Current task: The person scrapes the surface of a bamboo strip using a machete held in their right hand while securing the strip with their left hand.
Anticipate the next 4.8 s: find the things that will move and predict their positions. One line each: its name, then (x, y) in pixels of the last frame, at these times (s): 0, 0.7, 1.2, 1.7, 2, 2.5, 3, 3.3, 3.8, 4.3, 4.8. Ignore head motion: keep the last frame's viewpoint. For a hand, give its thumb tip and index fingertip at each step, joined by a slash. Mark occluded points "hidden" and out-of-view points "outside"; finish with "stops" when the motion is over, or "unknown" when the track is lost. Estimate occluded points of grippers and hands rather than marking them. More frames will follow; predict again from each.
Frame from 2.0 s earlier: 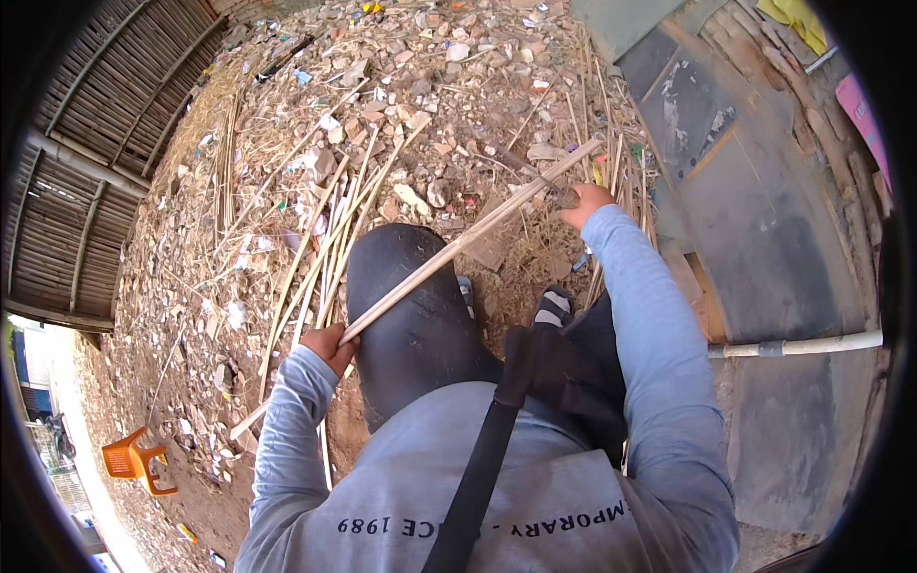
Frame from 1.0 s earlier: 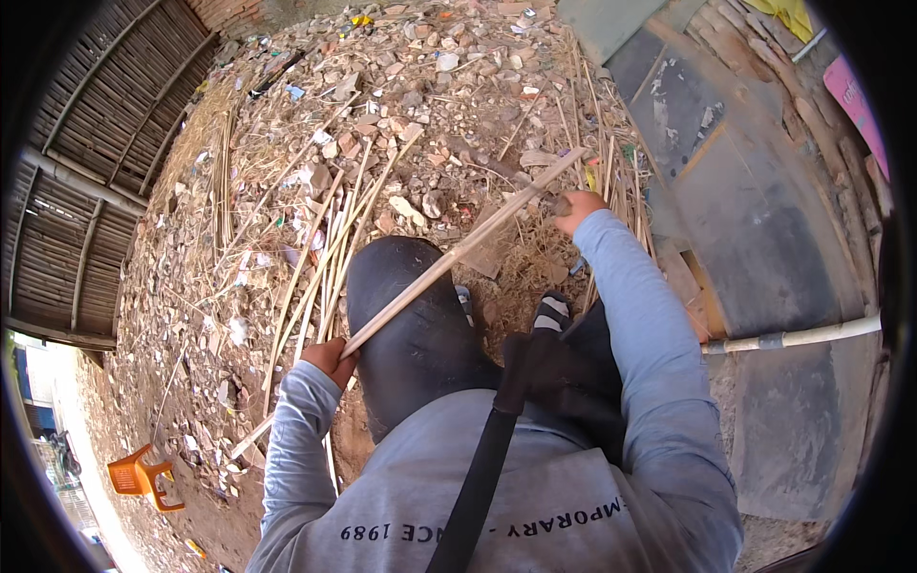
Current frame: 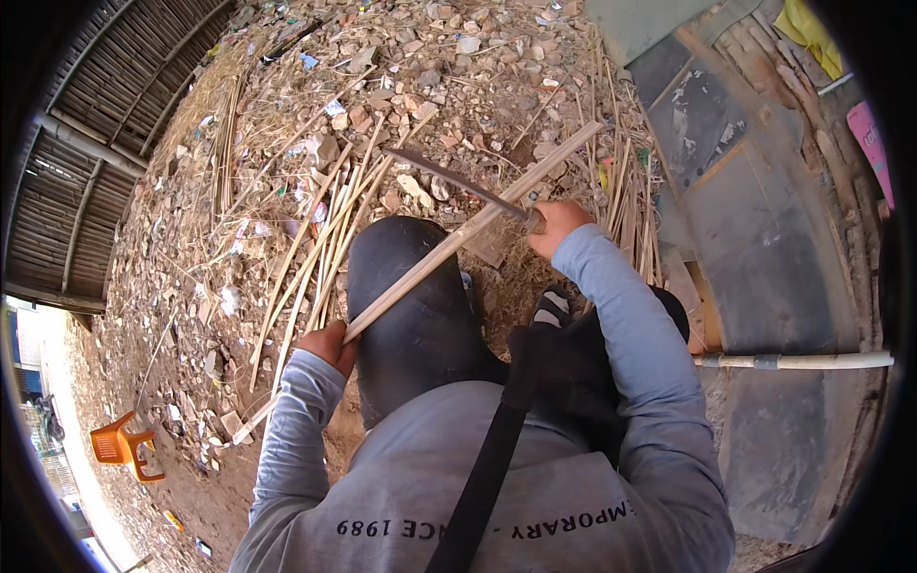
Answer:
machete with wooden handle: (473, 188) (467, 184) (495, 175) (492, 175) (510, 166) (482, 184) (522, 171) (508, 163) (515, 155) (491, 174) (519, 147)
right hand: (534, 233)/(538, 219) (528, 235)/(532, 220) (547, 222)/(550, 214) (541, 229)/(545, 215) (553, 224)/(560, 212) (543, 230)/(546, 211) (555, 217)/(559, 203) (550, 215)/(555, 207) (546, 215)/(553, 196) (551, 221)/(556, 205) (561, 205)/(565, 192)

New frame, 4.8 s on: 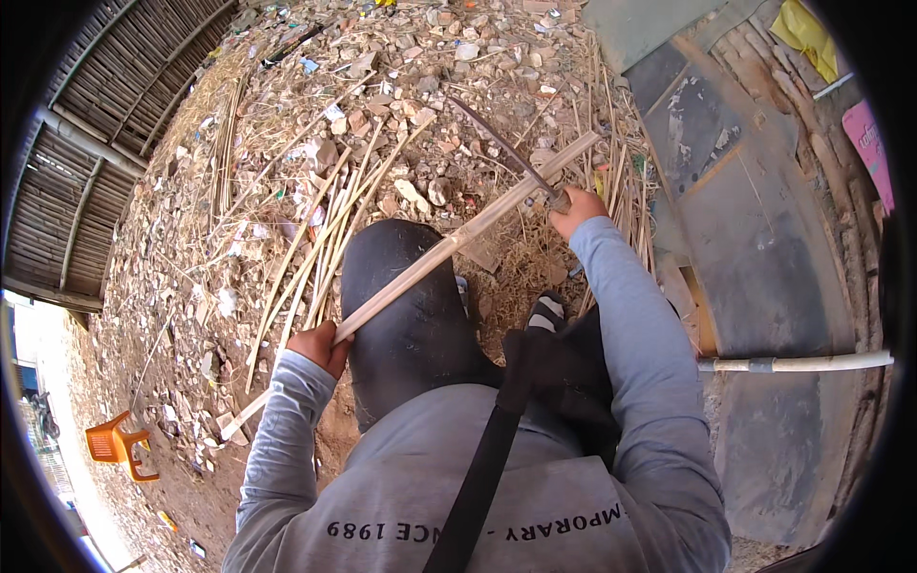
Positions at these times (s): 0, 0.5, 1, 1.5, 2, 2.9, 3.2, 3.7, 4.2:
long flat bamboo strip: (421, 268) (420, 264) (422, 266) (421, 265) (425, 265) (429, 258) (433, 258) (436, 237) (452, 239)
machete with wooden handle: (513, 152) (493, 169) (519, 164) (524, 172) (538, 158) (524, 168) (578, 135) (609, 122) (686, 136)
left hand: (347, 338)/(331, 341) (346, 339)/(333, 343) (345, 332)/(329, 335) (340, 333)/(325, 338) (341, 331)/(325, 334) (339, 334)/(324, 338) (337, 329)/(322, 334) (331, 332)/(320, 336) (325, 330)/(315, 340)
right hand: (554, 210)/(558, 197) (551, 215)/(555, 200) (561, 219)/(565, 203) (569, 216)/(572, 200) (576, 217)/(582, 205) (575, 216)/(580, 205) (591, 202)/(603, 186) (601, 172)/(614, 165) (652, 167)/(651, 161)

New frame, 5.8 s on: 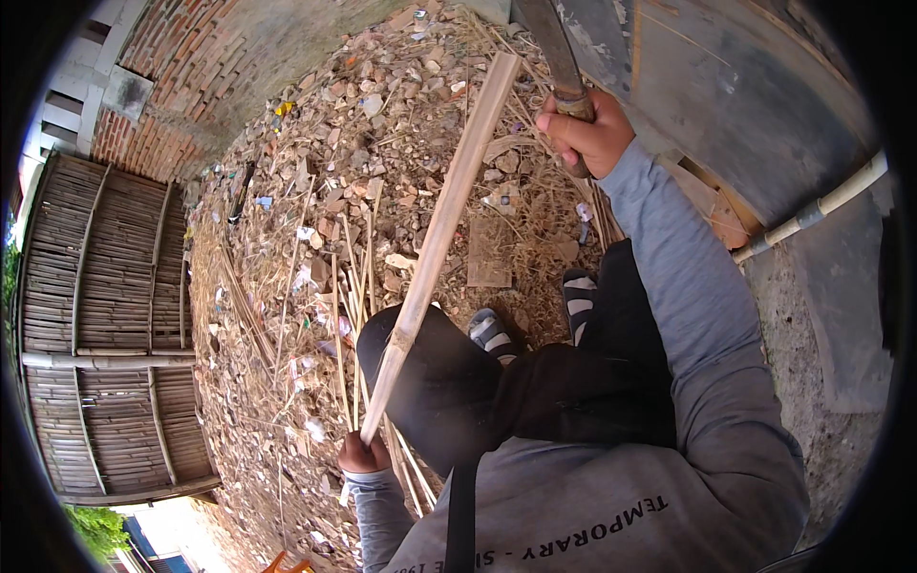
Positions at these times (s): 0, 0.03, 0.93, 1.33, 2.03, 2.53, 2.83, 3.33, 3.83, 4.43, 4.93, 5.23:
long flat bamboo strip: (427, 275) (426, 277) (383, 289) (419, 300) (429, 315) (424, 321) (425, 323) (420, 331) (425, 335) (428, 330) (428, 331) (418, 322)
machete with wooden handle: (559, 60) (559, 60) (572, 46) (431, 200) (449, 194) (449, 175) (458, 169) (463, 170) (461, 207) (504, 141) (535, 133) (507, 122)
left hand: (369, 432)/(366, 442) (369, 432)/(366, 442) (361, 444)/(360, 453) (386, 443)/(381, 453) (396, 440)/(388, 454) (389, 438)/(380, 450) (386, 434)/(376, 447) (382, 435)/(371, 448) (377, 432)/(364, 444) (382, 426)/(370, 438) (380, 434)/(368, 446) (384, 439)/(375, 450)
right hand: (540, 122)/(546, 119) (541, 120)/(548, 118) (564, 98)/(578, 95) (517, 200)/(519, 183) (517, 207)/(520, 187) (520, 205)/(525, 189) (530, 196)/(532, 181) (532, 192)/(529, 179) (537, 207)/(531, 188) (553, 179)/(548, 159) (577, 165)/(575, 147) (562, 157)/(568, 134)

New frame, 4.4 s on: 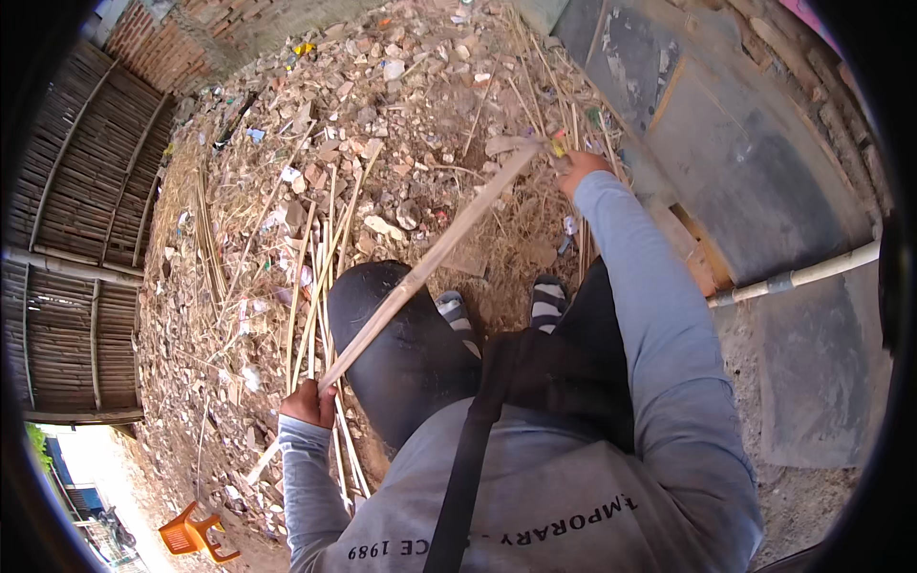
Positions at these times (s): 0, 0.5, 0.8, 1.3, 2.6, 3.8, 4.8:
long flat bamboo strip: (400, 297) (399, 297) (391, 286) (389, 280) (406, 282) (395, 288) (397, 283)
machete with wooden handle: (524, 138) (553, 140) (531, 122) (477, 127) (442, 165) (426, 195) (416, 201)
left hand: (333, 385)/(317, 395) (329, 393)/(313, 403) (332, 399)/(319, 410) (339, 404)/(337, 406) (348, 388)/(341, 402) (342, 381)/(338, 394) (355, 374)/(347, 391)
right hand: (559, 185)/(558, 167) (583, 180)/(585, 164) (573, 168)/(583, 150) (529, 177)/(538, 161) (499, 213)/(504, 201) (486, 226)/(484, 207) (474, 235)/(472, 218)

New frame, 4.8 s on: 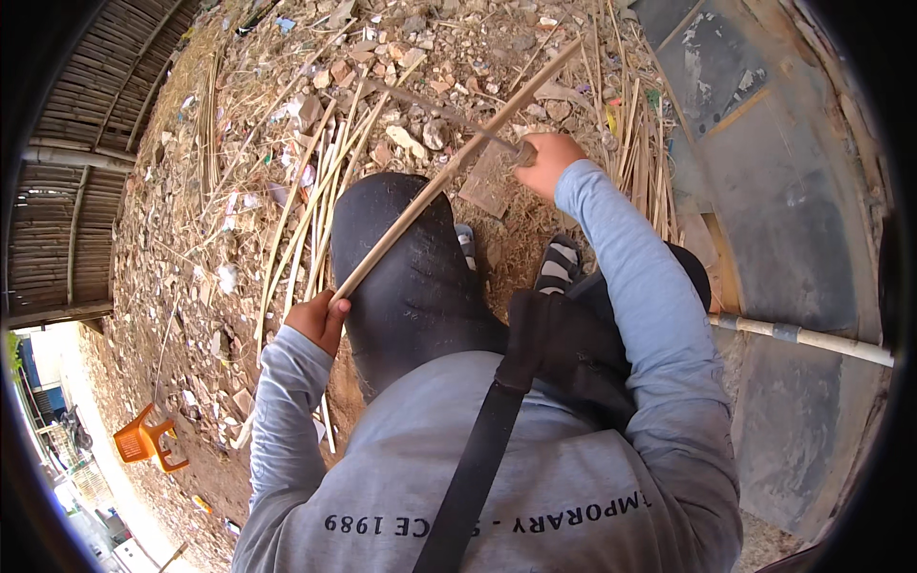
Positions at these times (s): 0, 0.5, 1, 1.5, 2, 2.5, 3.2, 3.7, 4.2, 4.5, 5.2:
long flat bamboo strip: (418, 205) (415, 208) (417, 243) (420, 236) (422, 234) (419, 240) (420, 241) (425, 238) (424, 242) (424, 239) (440, 228)
machete with wooden handle: (461, 120) (474, 102) (425, 177) (432, 154) (498, 102) (454, 153) (536, 120) (530, 111) (513, 119) (510, 121) (550, 57)
left hand: (348, 300)/(334, 316) (347, 300)/(334, 315) (354, 327)/(345, 335) (358, 317)/(346, 324) (357, 314)/(343, 324) (354, 314)/(341, 322) (354, 311)/(339, 317) (355, 312)/(340, 319) (358, 309)/(340, 314) (356, 313)/(338, 318) (357, 321)/(341, 325)
right hand: (518, 174)/(518, 156) (529, 161)/(535, 146) (508, 202)/(509, 177) (513, 190)/(516, 169) (548, 167)/(550, 154) (537, 178)/(538, 162) (574, 158)/(579, 139) (571, 164)/(571, 147) (566, 173)/(567, 151) (578, 164)/(581, 144) (594, 137)/(611, 108)

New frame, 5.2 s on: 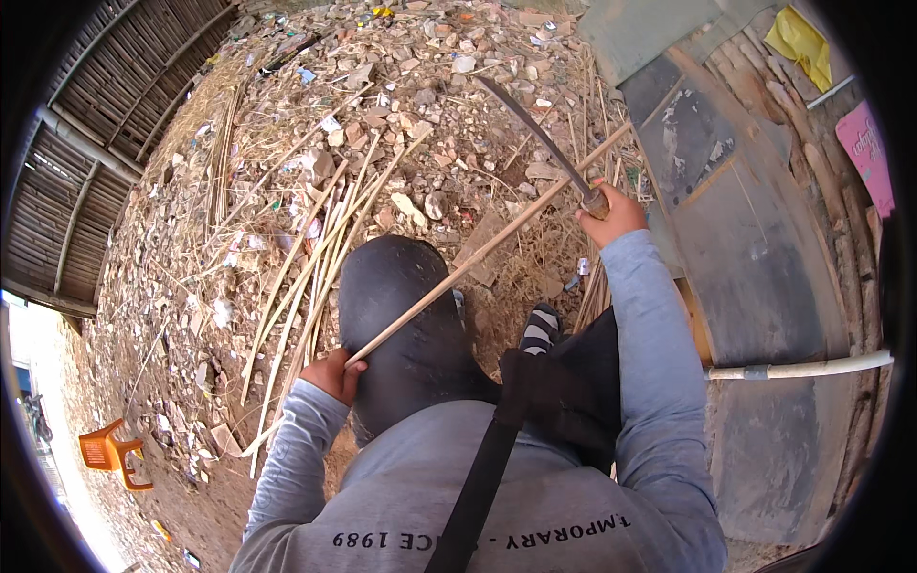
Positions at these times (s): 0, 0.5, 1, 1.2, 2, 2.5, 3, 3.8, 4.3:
machete with wooden handle: (547, 142) (541, 166) (539, 166) (524, 195) (557, 172) (530, 191) (536, 190) (494, 202) (485, 203)
right hand: (579, 213)/(595, 188) (592, 206)/(608, 183) (584, 221)/(592, 214) (587, 229)/(593, 220) (595, 227)/(601, 219) (592, 231)/(595, 221) (601, 225)/(603, 214) (556, 241)/(561, 233) (549, 251)/(553, 240)

